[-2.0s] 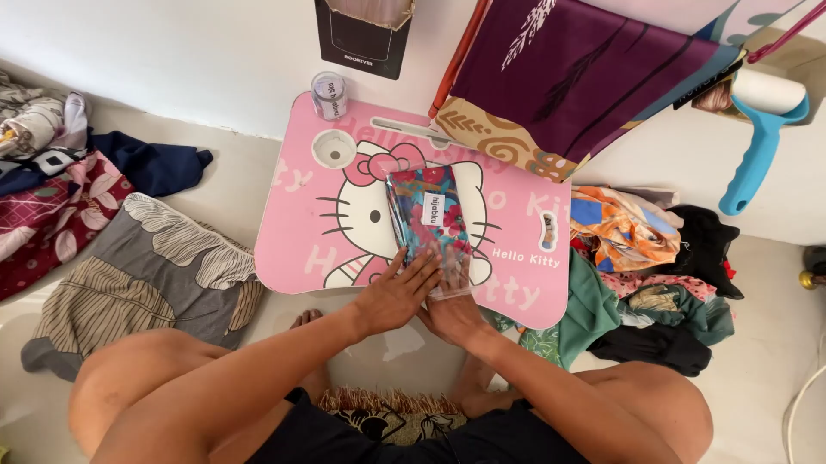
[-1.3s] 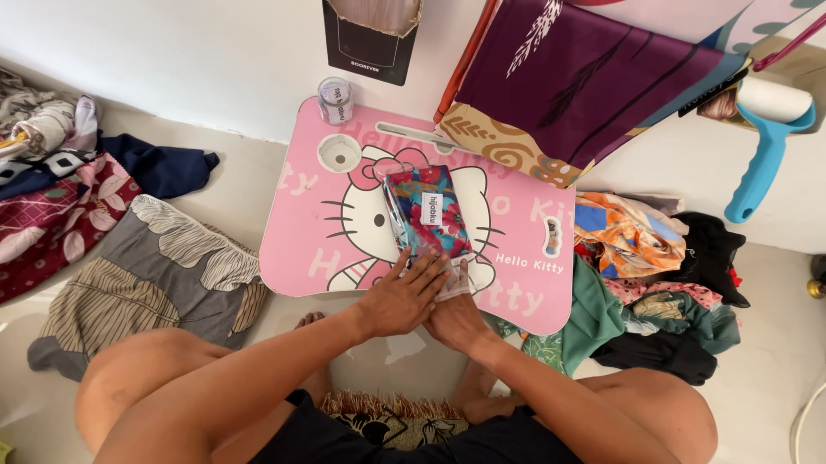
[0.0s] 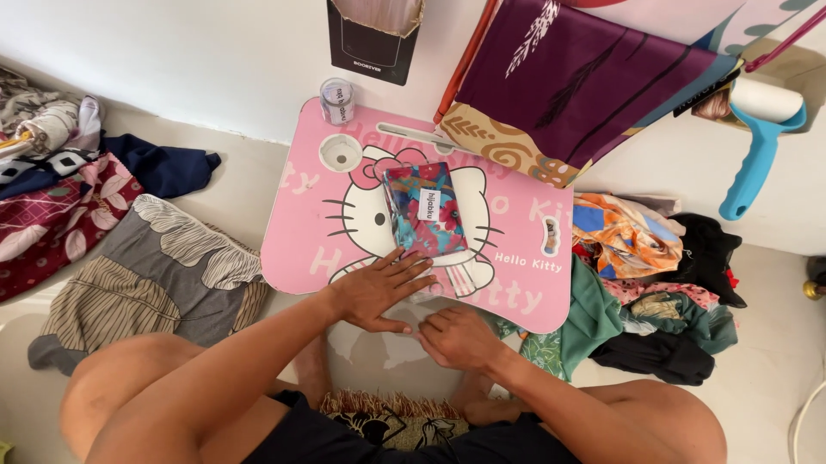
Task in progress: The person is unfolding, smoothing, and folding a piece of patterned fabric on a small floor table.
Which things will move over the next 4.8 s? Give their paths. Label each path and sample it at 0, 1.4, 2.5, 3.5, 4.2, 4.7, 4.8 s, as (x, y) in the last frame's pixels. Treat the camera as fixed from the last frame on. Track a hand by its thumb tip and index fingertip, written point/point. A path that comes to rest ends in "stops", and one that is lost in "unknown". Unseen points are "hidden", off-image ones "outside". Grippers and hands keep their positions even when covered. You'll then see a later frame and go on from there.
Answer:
pink and teal floral scarf in clear plastic bag: (427, 215) (419, 224) (449, 242) (419, 235) (421, 242) stops
left hand: (410, 332)/(434, 278) (389, 294)/(417, 254) (432, 176)/(434, 177) (431, 268)/(412, 222) (427, 246)/(419, 208) (413, 214)/(395, 181) (408, 201)/(388, 174)
right hand: (417, 334)/(423, 327) (441, 314)/(440, 243) (523, 175)/(514, 192) (424, 250)/(432, 210) (426, 237)/(434, 204) (435, 222)/(459, 188) (445, 207)/(478, 191)

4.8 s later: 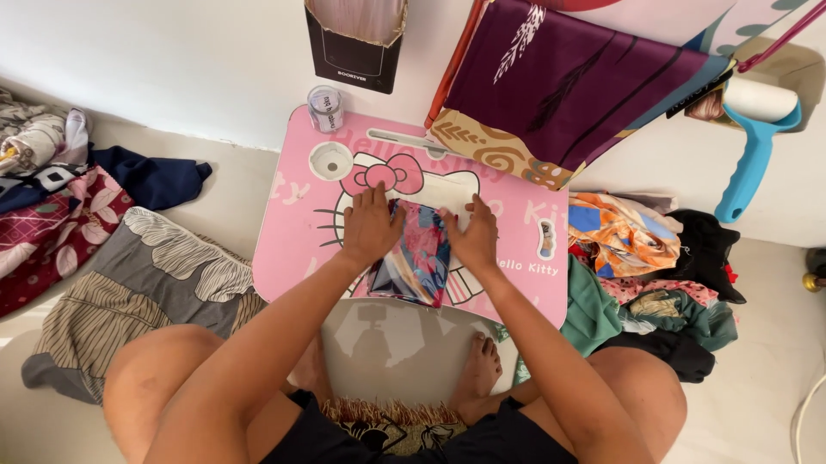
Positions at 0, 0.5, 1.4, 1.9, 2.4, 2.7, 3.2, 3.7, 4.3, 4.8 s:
pink and teal floral scarf in clear plastic bag: (412, 250) (414, 254) (410, 240) (402, 229) (400, 211) (384, 203) (380, 200) (381, 205) (406, 228) (407, 227)
left hand: (403, 209)/(381, 183) (397, 198)/(394, 198) (413, 191)/(413, 184) (414, 172)/(402, 141) (419, 257)/(433, 242) (375, 237)/(397, 214) (419, 303)/(426, 257) (379, 301)/(386, 272) (361, 312)/(379, 292) (361, 296)/(382, 282)
right hand: (440, 214)/(473, 196) (449, 211)/(455, 214) (454, 211)/(459, 197) (460, 219)/(467, 203) (470, 225)/(483, 195) (452, 287)/(439, 258) (465, 237)/(463, 216) (459, 276)/(436, 252) (428, 329)/(419, 287) (432, 296)/(422, 282)

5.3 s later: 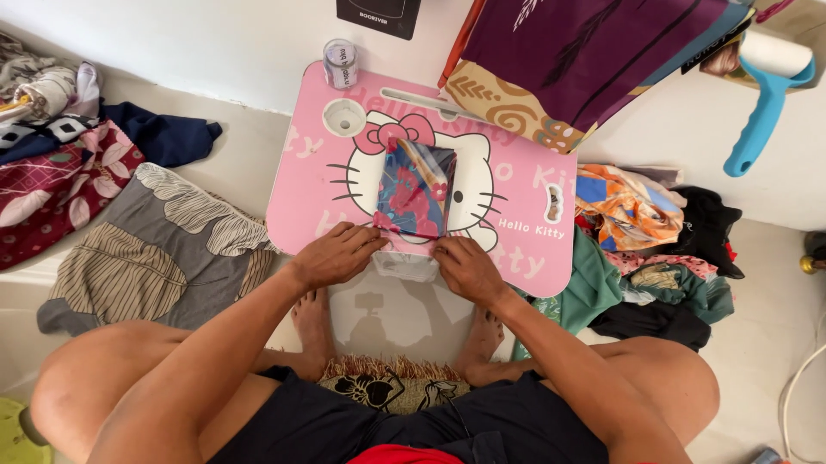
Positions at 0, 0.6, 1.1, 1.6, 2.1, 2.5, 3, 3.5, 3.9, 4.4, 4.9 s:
pink and teal floral scarf in clear plastic bag: (416, 191) (417, 190) (419, 189) (419, 191) (419, 191) (417, 194) (417, 189) (415, 190) (416, 198) (416, 214) (417, 215)
left hand: (371, 251)/(385, 238) (379, 251)/(376, 243) (378, 240)/(373, 236) (375, 240)/(373, 238) (374, 232)/(376, 230) (369, 237)/(378, 212) (367, 224)/(369, 207) (369, 229)/(383, 223) (380, 244)/(384, 229) (379, 258)/(379, 246) (386, 256)/(384, 241)
right hand: (438, 258)/(433, 253) (442, 255)/(436, 253) (448, 246)/(445, 245) (445, 251)/(443, 250) (449, 248)/(446, 246) (448, 246)/(449, 227) (455, 233)/(455, 234) (455, 235)/(438, 235) (437, 255)/(436, 238) (435, 272)/(440, 253) (442, 259)/(448, 251)

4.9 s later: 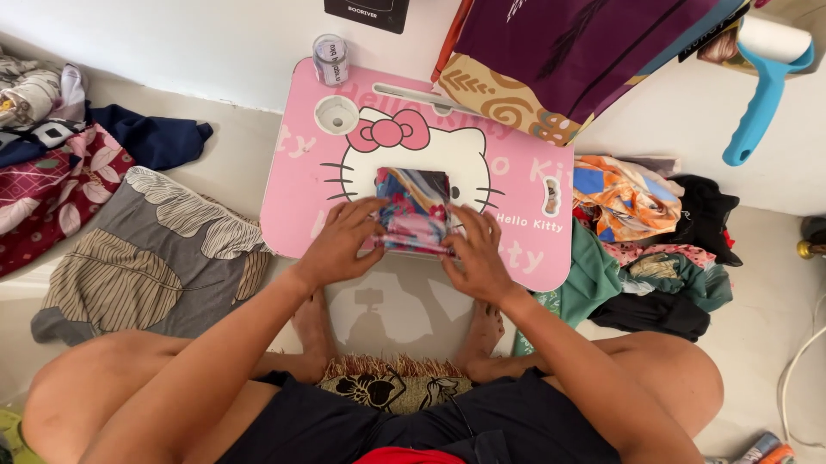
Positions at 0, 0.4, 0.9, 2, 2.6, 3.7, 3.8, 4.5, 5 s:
left hand: (384, 251)/(380, 236) (406, 176)/(396, 182) (396, 163)/(395, 171) (418, 206)/(417, 167) stops
right hand: (440, 252)/(446, 244) (471, 181)/(468, 176) (453, 167)/(456, 163) (407, 199)/(422, 161) stops

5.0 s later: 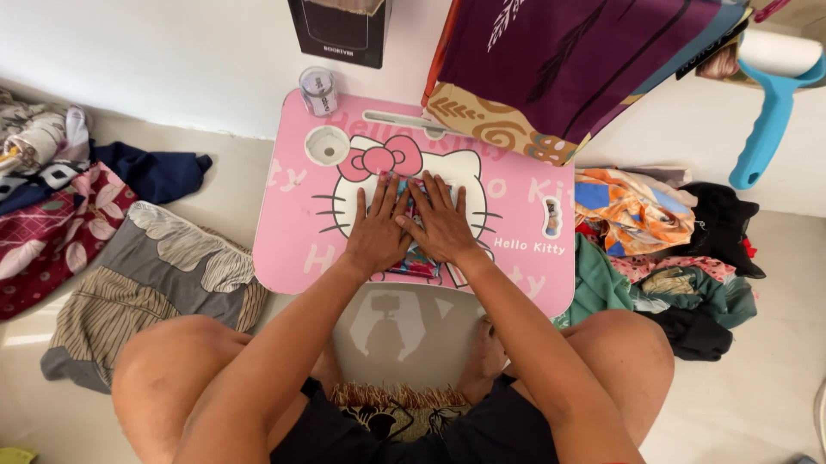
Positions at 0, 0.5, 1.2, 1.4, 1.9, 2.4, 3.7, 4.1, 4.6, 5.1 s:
pink and teal floral scarf in clear plastic bag: (409, 228) (412, 225) (411, 225) (413, 223) (408, 218) (419, 180) (451, 158) (579, 151) (691, 232) (752, 404)
left hand: (411, 229)/(406, 190) (416, 236)/(408, 191) (416, 235)/(407, 191) (421, 215)/(403, 182) (409, 186)/(377, 138) (399, 177)/(400, 146) (432, 94)/(417, 127) (535, 66)/(523, 100) (710, 158)/(690, 182) (663, 321)/(664, 305)
right hand: (398, 219)/(412, 182) (398, 223)/(411, 183) (400, 219)/(411, 183) (425, 189)/(423, 168) (434, 188)/(432, 177) (450, 182)/(444, 164) (483, 113)/(494, 141) (651, 138)/(685, 109) (752, 274)/(748, 268) (821, 456)/(824, 452)

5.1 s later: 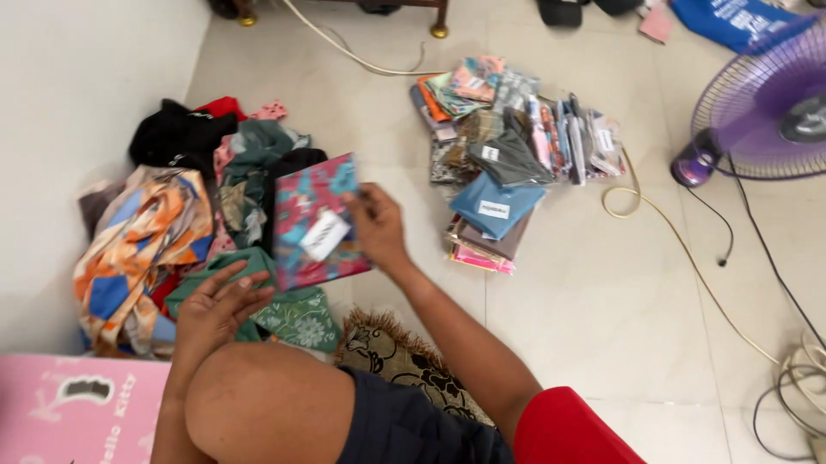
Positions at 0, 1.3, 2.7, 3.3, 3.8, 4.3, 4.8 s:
pink and teal floral scarf in clear plastic bag: (320, 222) (441, 207) (441, 207) hidden hidden hidden hidden
dark green leaf-print fabric: (252, 180) (252, 180) outside outside outside outside outside
left hand: (246, 282)/(241, 265) (198, 344)/(247, 319) outside outside outside outside outside
right hand: (348, 195)/(346, 192) (264, 281)/(251, 268) unknown

